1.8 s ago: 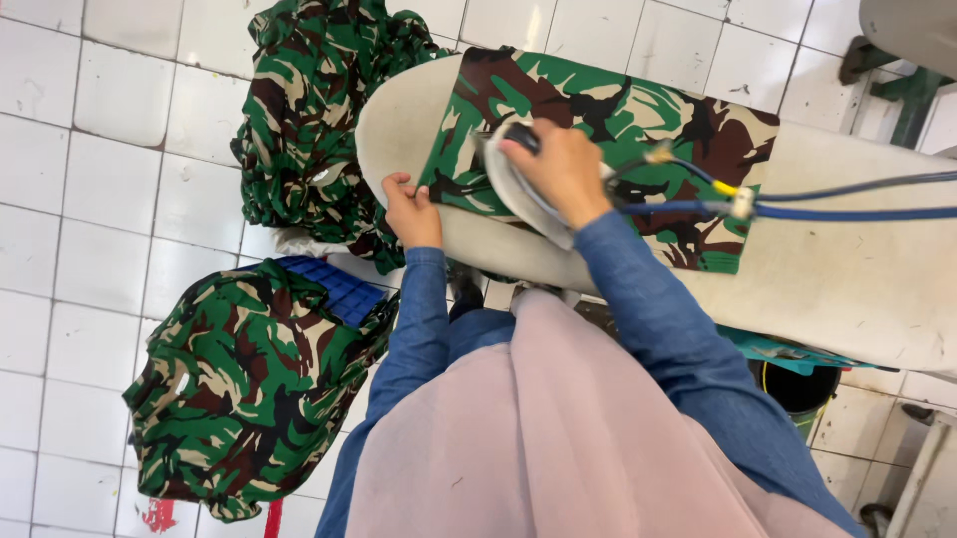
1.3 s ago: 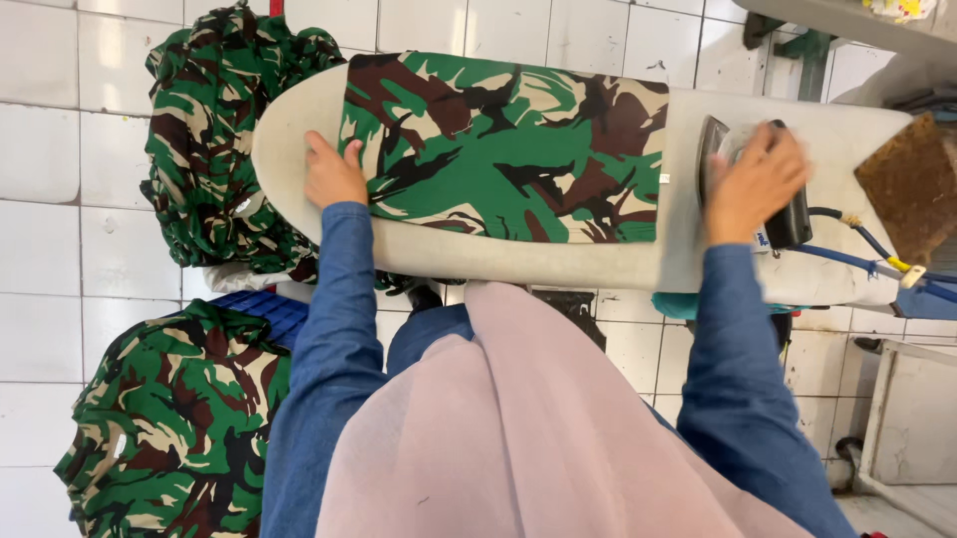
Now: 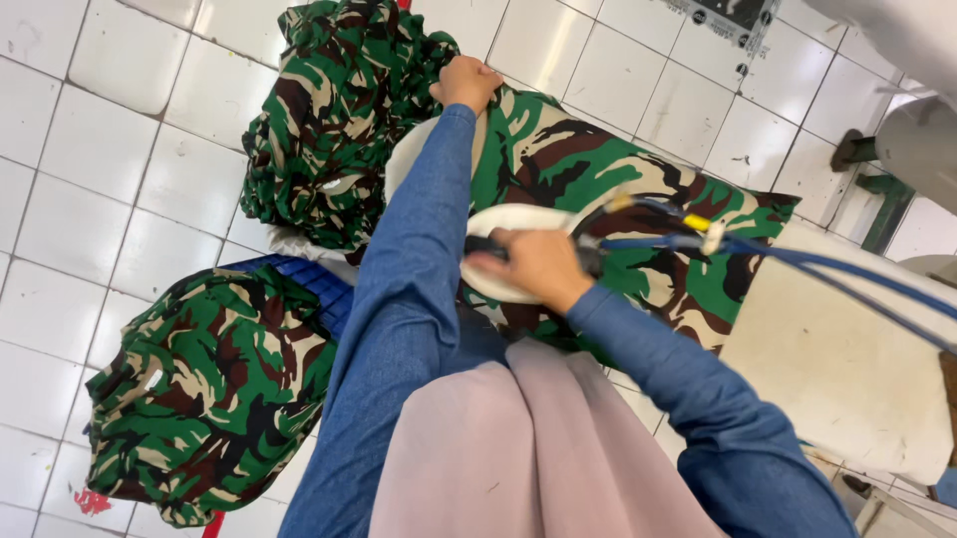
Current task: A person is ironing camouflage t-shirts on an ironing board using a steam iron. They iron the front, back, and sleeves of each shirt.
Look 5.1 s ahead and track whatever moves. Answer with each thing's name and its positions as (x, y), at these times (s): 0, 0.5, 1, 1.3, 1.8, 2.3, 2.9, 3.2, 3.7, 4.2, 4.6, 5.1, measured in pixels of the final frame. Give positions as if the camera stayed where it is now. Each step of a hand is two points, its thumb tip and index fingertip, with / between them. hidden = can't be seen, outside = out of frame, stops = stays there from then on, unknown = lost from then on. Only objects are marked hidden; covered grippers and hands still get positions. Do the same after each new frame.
steam iron: (520, 254) (619, 276) (777, 267) (729, 380) (868, 350) stops
camouflage t-shirt: (613, 224) (621, 220) (583, 233) (591, 229) (556, 232) (573, 252) (551, 269) (562, 257) (557, 258) (547, 254) (555, 252) (559, 251)
left hand: (510, 69)/(492, 91) (727, 127)/(713, 139) (801, 208)/(801, 210) (787, 194)/(794, 197) (468, 151)/(437, 140) (389, 241)/(389, 252) (481, 158)/(469, 130) (476, 149)/(471, 141) (463, 134)/(448, 140) (661, 221)/(660, 173) (673, 250)/(701, 237) (687, 289)/(715, 261)
right hand: (481, 259)/(509, 248) (593, 270)/(625, 286) (794, 242)/(799, 278) (703, 412)/(730, 399) (778, 305)/(822, 301) (661, 426)/(678, 429) (595, 198)/(598, 205) (551, 154)/(569, 159) (559, 156)/(577, 166) (690, 263)/(710, 265) (703, 248)/(719, 248) (718, 389)/(742, 392)

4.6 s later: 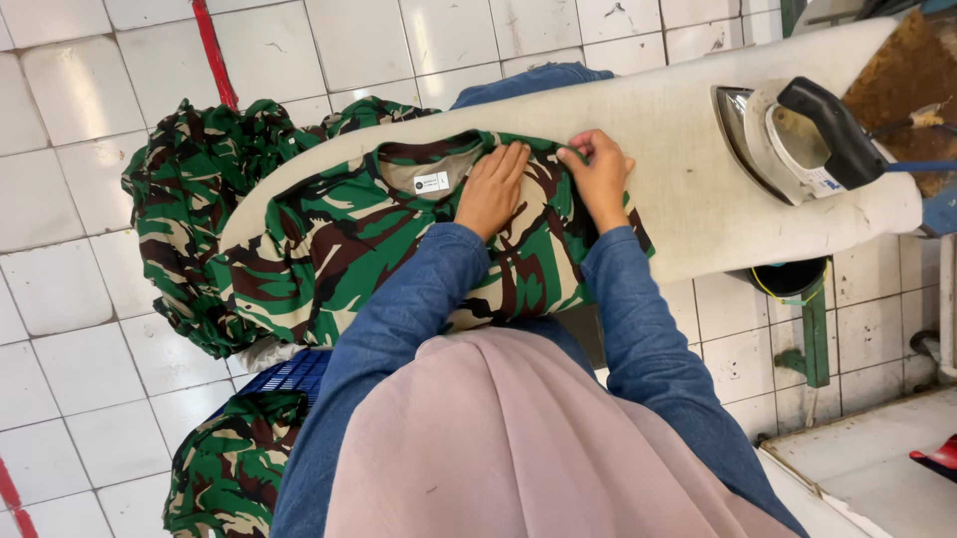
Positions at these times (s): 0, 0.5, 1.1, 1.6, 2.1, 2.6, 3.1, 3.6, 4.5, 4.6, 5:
steam iron: (792, 142) (792, 142) (780, 147) (556, 274) (532, 187) (468, 186) (448, 246) (421, 187) (354, 270) (358, 278) (401, 194)
camouflage t-shirt: (434, 247) (447, 238) (452, 249) (440, 246) (433, 250) (418, 251) (399, 252) (403, 268) (424, 240) (423, 239) (363, 260)
left hand: (533, 176)/(544, 150) (572, 199)/(580, 158) (570, 179)/(587, 149) (554, 154)/(588, 149) (484, 136)/(493, 95) (390, 151)/(401, 110) (397, 165)/(380, 162) (381, 213)/(369, 188) (299, 238)/(304, 201) (297, 239)/(302, 202) (361, 144)/(358, 124)
right hand: (569, 151)/(582, 142) (665, 265)/(691, 253) (752, 129)/(787, 106) (571, 215)/(597, 226) (536, 125)/(542, 147) (440, 146)/(475, 146) (405, 236)/(428, 218) (383, 157)/(415, 147) (298, 322)/(315, 287) (303, 322)/(316, 284) (374, 183)/(397, 170)

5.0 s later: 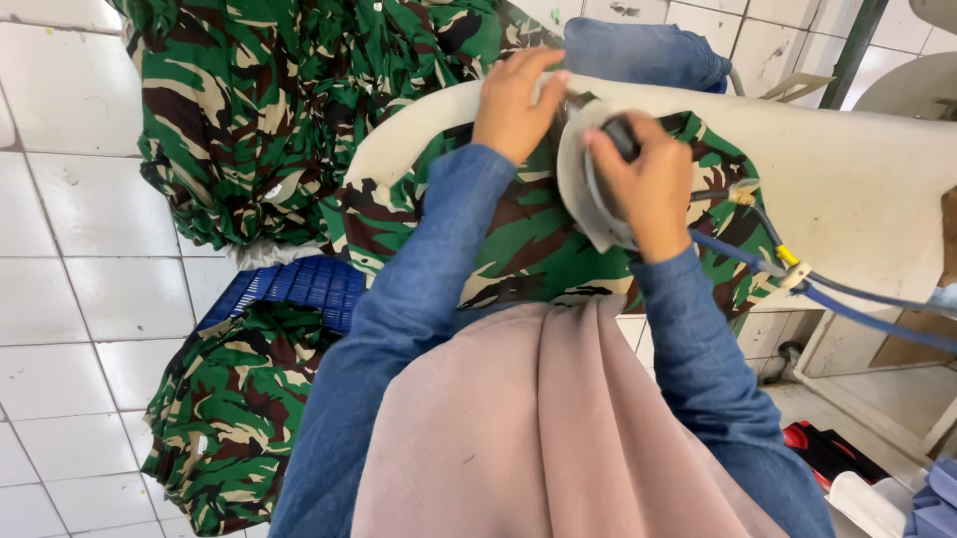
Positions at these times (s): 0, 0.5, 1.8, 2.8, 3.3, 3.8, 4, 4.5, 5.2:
steam iron: (601, 167) (705, 179) (885, 238) stops
camouflage t-shirt: (546, 232) (546, 214) (578, 262) (303, 375) (297, 387) (253, 382) stops
camouflage t-shirt: hidden hidden hidden hidden hidden (438, 358) (534, 291) (945, 3) (806, 59)
bunch of camouflage t-shirts: hidden hidden hidden hidden (485, 193) (444, 342) (554, 264) outside outside
left hand: (576, 90)/(568, 56) (724, 112)/(687, 71) (446, 390)/(436, 395) (217, 496)/(205, 510) (306, 502)/(290, 508) (396, 335)/(388, 311) (492, 342)/(448, 298) (637, 186)/(663, 141) (450, 290)/(443, 256)
right hand: (590, 150)/(610, 140) (762, 135)/(746, 170) (715, 212)/(735, 202) (238, 343)/(202, 342) (450, 209)/(476, 170) (516, 433)/(497, 401) (678, 372)/(673, 334) outside (791, 34)/(921, 12)

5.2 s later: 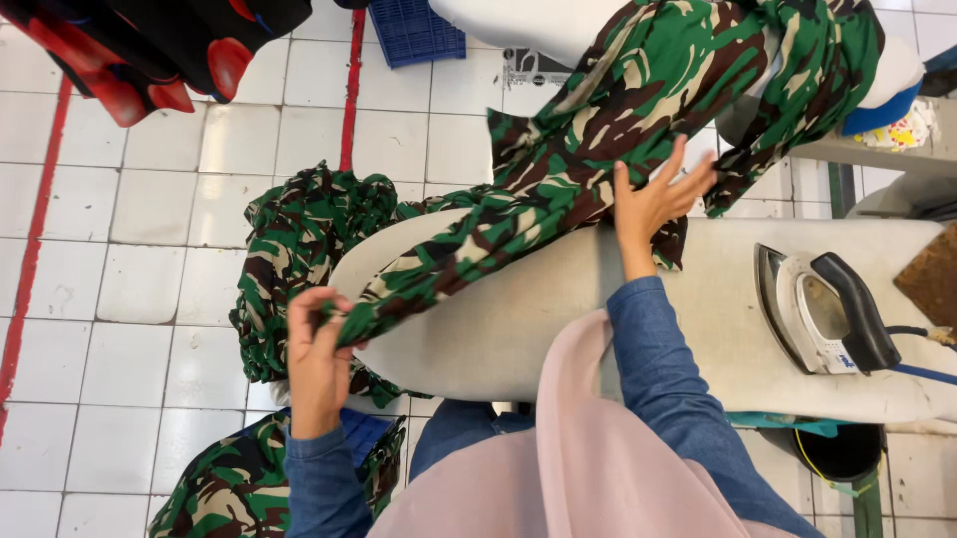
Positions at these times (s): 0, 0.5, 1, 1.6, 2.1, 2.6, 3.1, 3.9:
camouflage t-shirt: (583, 164) (685, 186) (676, 194) (590, 223) (527, 320) (502, 302) (486, 305) (390, 460)
left hand: (357, 331)/(351, 303) (494, 289)/(503, 274) (467, 269)/(471, 262) (533, 324)/(528, 270) (462, 317)/(430, 292) (557, 304)/(554, 269) (472, 348)/(456, 354) outside
right hand: (617, 167)/(685, 138) (737, 187)/(797, 149) (609, 237)/(619, 229) (561, 426)/(540, 413) (659, 279)/(663, 270) (558, 342)/(556, 327) (570, 345)/(556, 340) (547, 341)/(562, 297)

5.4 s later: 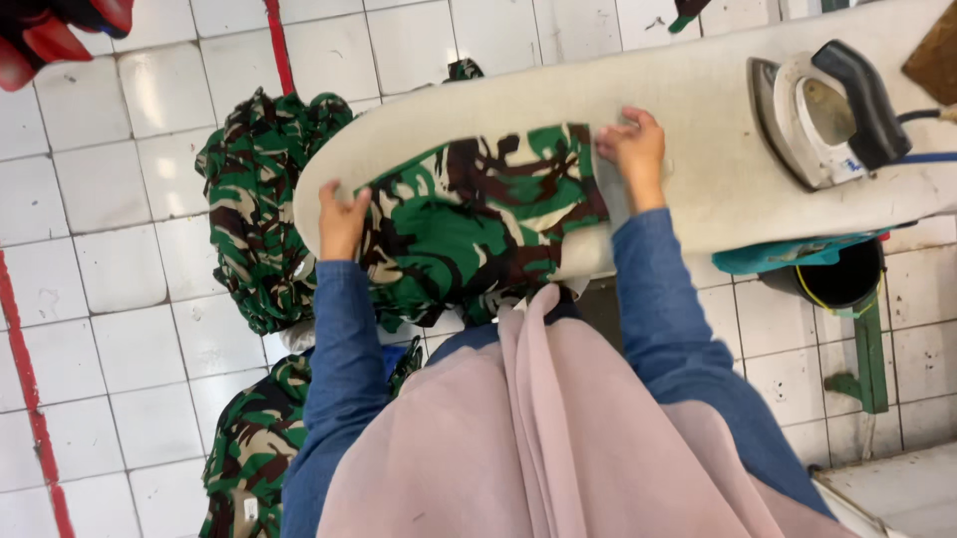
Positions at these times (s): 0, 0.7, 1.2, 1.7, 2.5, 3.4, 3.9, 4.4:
steam iron: (822, 120) (822, 120) (822, 120) (641, 214) (734, 178) (765, 178) stops
camouflage t-shirt: (471, 224) (469, 229) (467, 229) (458, 222) (465, 234) (508, 226) (499, 228) (498, 217)
left hand: (364, 197)/(327, 185) (596, 127)/(589, 126) (615, 225)/(582, 136) (558, 166)/(571, 123) (388, 332)/(369, 294) (537, 152)/(527, 122) (560, 161)/(560, 148) (564, 108)/(562, 99)
right hand: (603, 134)/(625, 113) (608, 232)/(618, 232) (762, 111)/(816, 76) (616, 187)/(641, 184) (691, 156)/(745, 115) (621, 199)/(645, 162) (602, 262)/(608, 261) (615, 200)/(621, 188)

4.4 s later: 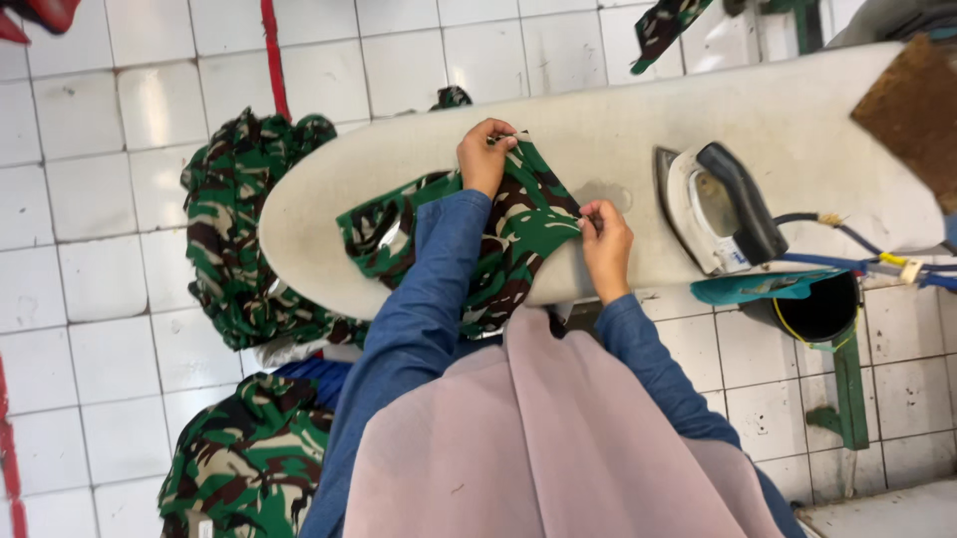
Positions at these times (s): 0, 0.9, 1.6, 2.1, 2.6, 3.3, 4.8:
steam iron: (718, 209) (685, 228) (598, 194) (687, 161) (725, 174) stops
camouflage t-shirt: (464, 239) (458, 232) (449, 235) (448, 220) (353, 273) (462, 172) (387, 41)
left hand: (528, 136)/(525, 129) (583, 204)/(557, 131) (519, 163)/(530, 96) (568, 225)/(551, 209) (206, 317)/(197, 278) (447, 218)/(435, 202) (474, 104)/(470, 110)
right hand: (579, 226)/(584, 215) (653, 217)/(679, 202) (562, 189)/(579, 179) (665, 122)/(688, 126) (490, 262)/(497, 241) (540, 231)/(554, 230) outside

